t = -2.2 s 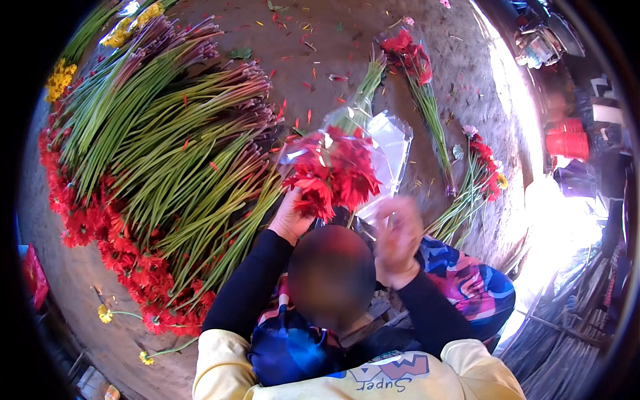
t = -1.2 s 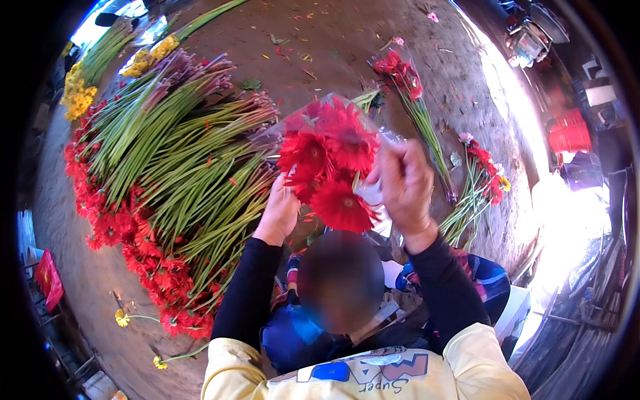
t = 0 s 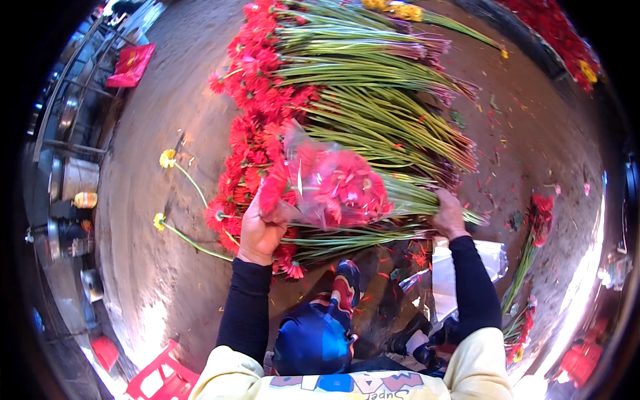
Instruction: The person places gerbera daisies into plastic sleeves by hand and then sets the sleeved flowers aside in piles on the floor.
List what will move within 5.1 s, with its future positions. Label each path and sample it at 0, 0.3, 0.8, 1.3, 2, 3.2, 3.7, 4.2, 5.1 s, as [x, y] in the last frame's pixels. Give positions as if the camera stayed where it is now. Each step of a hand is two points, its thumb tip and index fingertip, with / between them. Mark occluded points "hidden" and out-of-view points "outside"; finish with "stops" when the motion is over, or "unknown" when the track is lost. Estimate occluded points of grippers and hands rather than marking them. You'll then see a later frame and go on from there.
red gerbera bouquet in clear sleeve: [360, 190] [381, 199] [436, 220] [484, 245] [509, 251] [527, 240] stops
clear plastic sleeve: hidden hidden hidden hidden hidden [468, 265] [488, 272] [507, 248] [495, 222]
clear plastic sleeve: hidden hidden hidden hidden hidden hidden [452, 268] [426, 242] [415, 276]
left hand: [259, 191]/[262, 197] [281, 172]/[289, 164] [394, 154]/[394, 155] [499, 189]/[501, 184] [554, 177]/[552, 175] [439, 255]/[435, 257] [483, 269]/[486, 257] [458, 276]/[469, 263] [390, 229]/[392, 215]
right hand: [431, 209]/[435, 194] [459, 224]/[467, 216] [477, 278]/[489, 270] [477, 303]/[485, 302] [487, 307]/[492, 310] [446, 278]/[444, 277] [505, 263]/[499, 262] [527, 247]/[524, 247] [501, 240]/[504, 239]

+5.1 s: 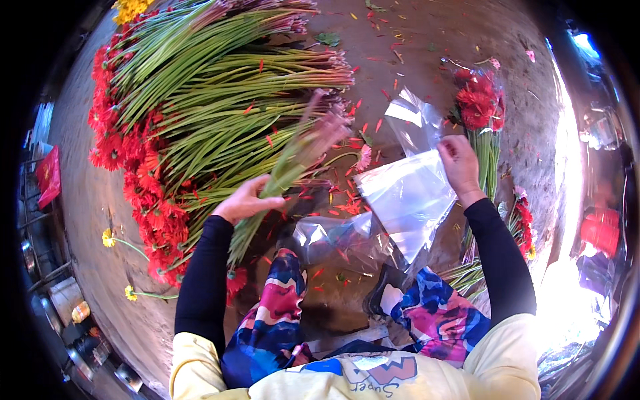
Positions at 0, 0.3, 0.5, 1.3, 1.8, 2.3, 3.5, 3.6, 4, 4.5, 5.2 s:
clear plastic sleeve: [418, 130] [424, 122] [434, 130] [412, 106] [424, 63] [430, 50] [408, 120] [408, 124] [415, 119] [424, 118] [408, 125]
bunch of red gerberas: [275, 190] [311, 192] [291, 207] [337, 170] [368, 149] [417, 161] [411, 163] [414, 165] [402, 171] [405, 165] [406, 156]
left hand: [281, 203]/[283, 186] [332, 201]/[325, 169] [365, 209]/[349, 185] [376, 145]/[367, 154] [415, 93]/[406, 108] [391, 97]/[367, 74] [416, 183]/[427, 177] [397, 188]/[407, 181] [392, 162]/[387, 158] [404, 145]/[390, 141] [374, 158]/[372, 153]
right hand: [437, 148]/[440, 145] [445, 144]/[449, 140] [451, 147]/[452, 143] [382, 180]/[381, 162] [330, 210]/[324, 195] [409, 191]/[404, 183] [407, 183]/[409, 169] [411, 175]/[411, 165] [399, 134]/[392, 140] [426, 218]/[427, 193] [405, 196]/[404, 178]

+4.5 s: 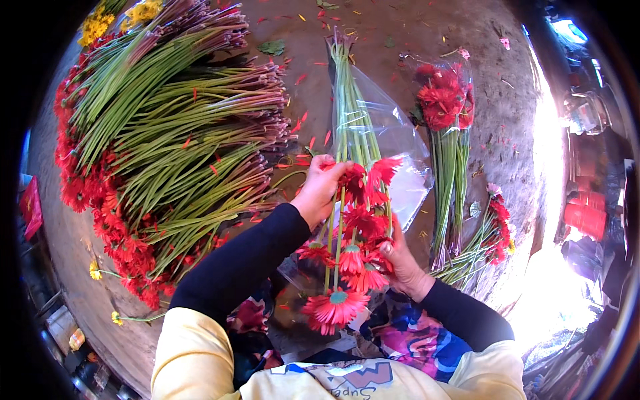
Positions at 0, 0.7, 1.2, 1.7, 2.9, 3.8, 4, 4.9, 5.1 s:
clear plastic sleeve: [372, 130] [349, 140] [339, 140] [342, 161] [323, 137] [318, 172] [325, 161] [130, 183] [121, 310]
bunch of red gerberas: [352, 185] [348, 176] [336, 169] [338, 161] [324, 156] [317, 171] [327, 172] outside [133, 344]
left hand: [350, 162]/[336, 158] [314, 183]/[311, 179] [337, 192]/[345, 185] [332, 228]/[343, 222] [324, 190]/[321, 155] [315, 220]/[308, 198] [293, 196]/[299, 175] unknown
right hand: [374, 244]/[381, 212] [350, 222]/[351, 200] [318, 230]/[336, 207] [331, 200]/[343, 182] [350, 165]/[362, 156] [352, 218]/[344, 217] [386, 199]/[365, 198] unknown

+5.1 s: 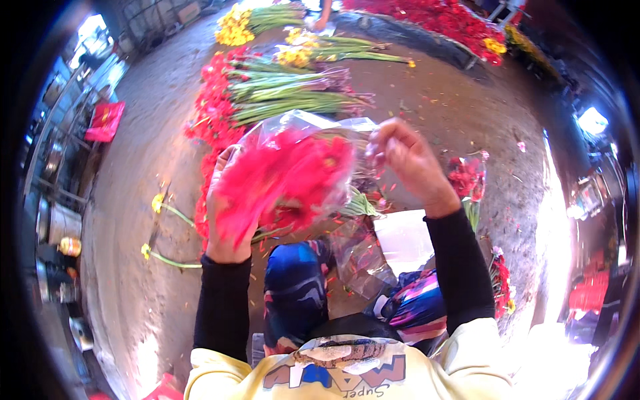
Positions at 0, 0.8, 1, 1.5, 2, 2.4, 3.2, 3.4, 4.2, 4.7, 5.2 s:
clear plastic sleeve: [310, 165] [294, 178] [316, 177] [331, 186] [332, 192] [348, 184] [472, 177] stops
bunch of red gerberas: [305, 180] [293, 180] [325, 184] [348, 197] [353, 206] [368, 201] [472, 205] stops
clear plastic sleeve: hidden hidden hidden hidden hidden hidden [416, 234] [409, 235] [419, 219] [388, 188] [378, 209]
left hand: [247, 170]/[249, 158] [216, 189]/[220, 186] [268, 174]/[261, 167] [286, 161]/[287, 160] [302, 148]/[302, 147] [329, 132]/[329, 131] [396, 232]/[392, 233] [381, 241]/[378, 242] [425, 221]/[419, 224] [377, 193]/[375, 196] [359, 198]/[355, 202]
right hand: [384, 151]/[375, 139] [364, 204]/[368, 192] [384, 208]/[389, 198] [399, 230]/[405, 221] [411, 236]/[418, 229] [418, 245]/[427, 240] [404, 255]/[403, 253] [386, 258]/[388, 256] [418, 231]/[410, 230] [378, 195]/[379, 200] [389, 189]/[393, 195]

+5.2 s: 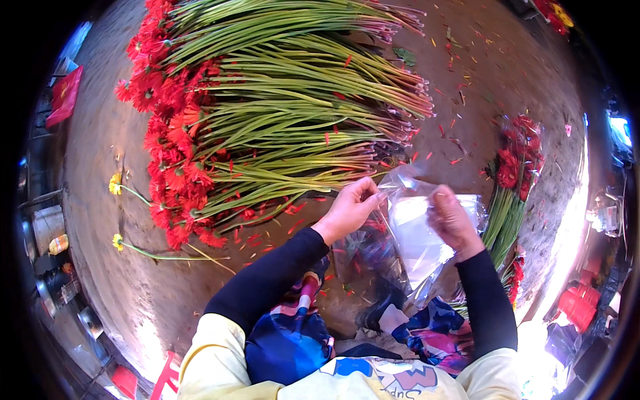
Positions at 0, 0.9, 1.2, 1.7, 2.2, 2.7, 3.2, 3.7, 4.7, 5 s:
clear plastic sleeve: [412, 220] [430, 182] [430, 180] [405, 217] [423, 212] [436, 155] [431, 152] [452, 145] [498, 102] [496, 73]
bunch of red gerberas: [275, 195] [298, 197] [337, 214] [363, 198] [361, 189] [345, 206] [326, 213] [359, 208] [429, 179] [456, 172]
left hand: [383, 194]/[376, 198] [312, 211]/[314, 188] [348, 230]/[350, 208] [381, 206]/[378, 205] [392, 184]/[392, 163] [389, 212]/[386, 188] [381, 206]/[375, 186] [402, 196]/[399, 179] [429, 120]/[423, 117] [444, 117]/[426, 71]
right hand: [436, 188]/[440, 198] [441, 181]/[447, 183] [439, 177]/[444, 176] [430, 180]/[412, 170] [429, 197]/[435, 189] [455, 162]/[455, 161] [427, 173]/[429, 165] [422, 178]/[428, 167] [408, 189]/[408, 179] [437, 202]/[433, 191]

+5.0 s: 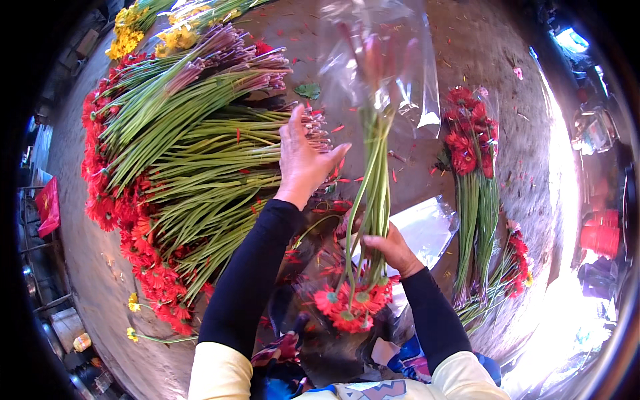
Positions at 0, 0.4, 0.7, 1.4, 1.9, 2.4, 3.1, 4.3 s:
clear plastic sleeve: [380, 65] [357, 95] [337, 131] [348, 141] [357, 134] [352, 144] [337, 141] [342, 154]
bunch of red gerberas: [372, 200] [366, 204] [348, 218] [355, 219] [362, 218] [359, 222] [349, 213] [358, 216]
left hand: [341, 147]/[301, 110] [316, 152]/[316, 150] [319, 183]/[285, 141] [319, 204]/[323, 191] [382, 206]/[393, 197] [394, 212]/[399, 207] [364, 223]/[352, 197] [351, 209]/[356, 200]
right hand: [365, 238]/[361, 225] [363, 252]/[355, 235] [351, 256]/[348, 233] [352, 244]/[363, 227] [357, 244]/[378, 220] [356, 249]/[373, 216] [345, 252]/[358, 217] [350, 247]/[353, 243]

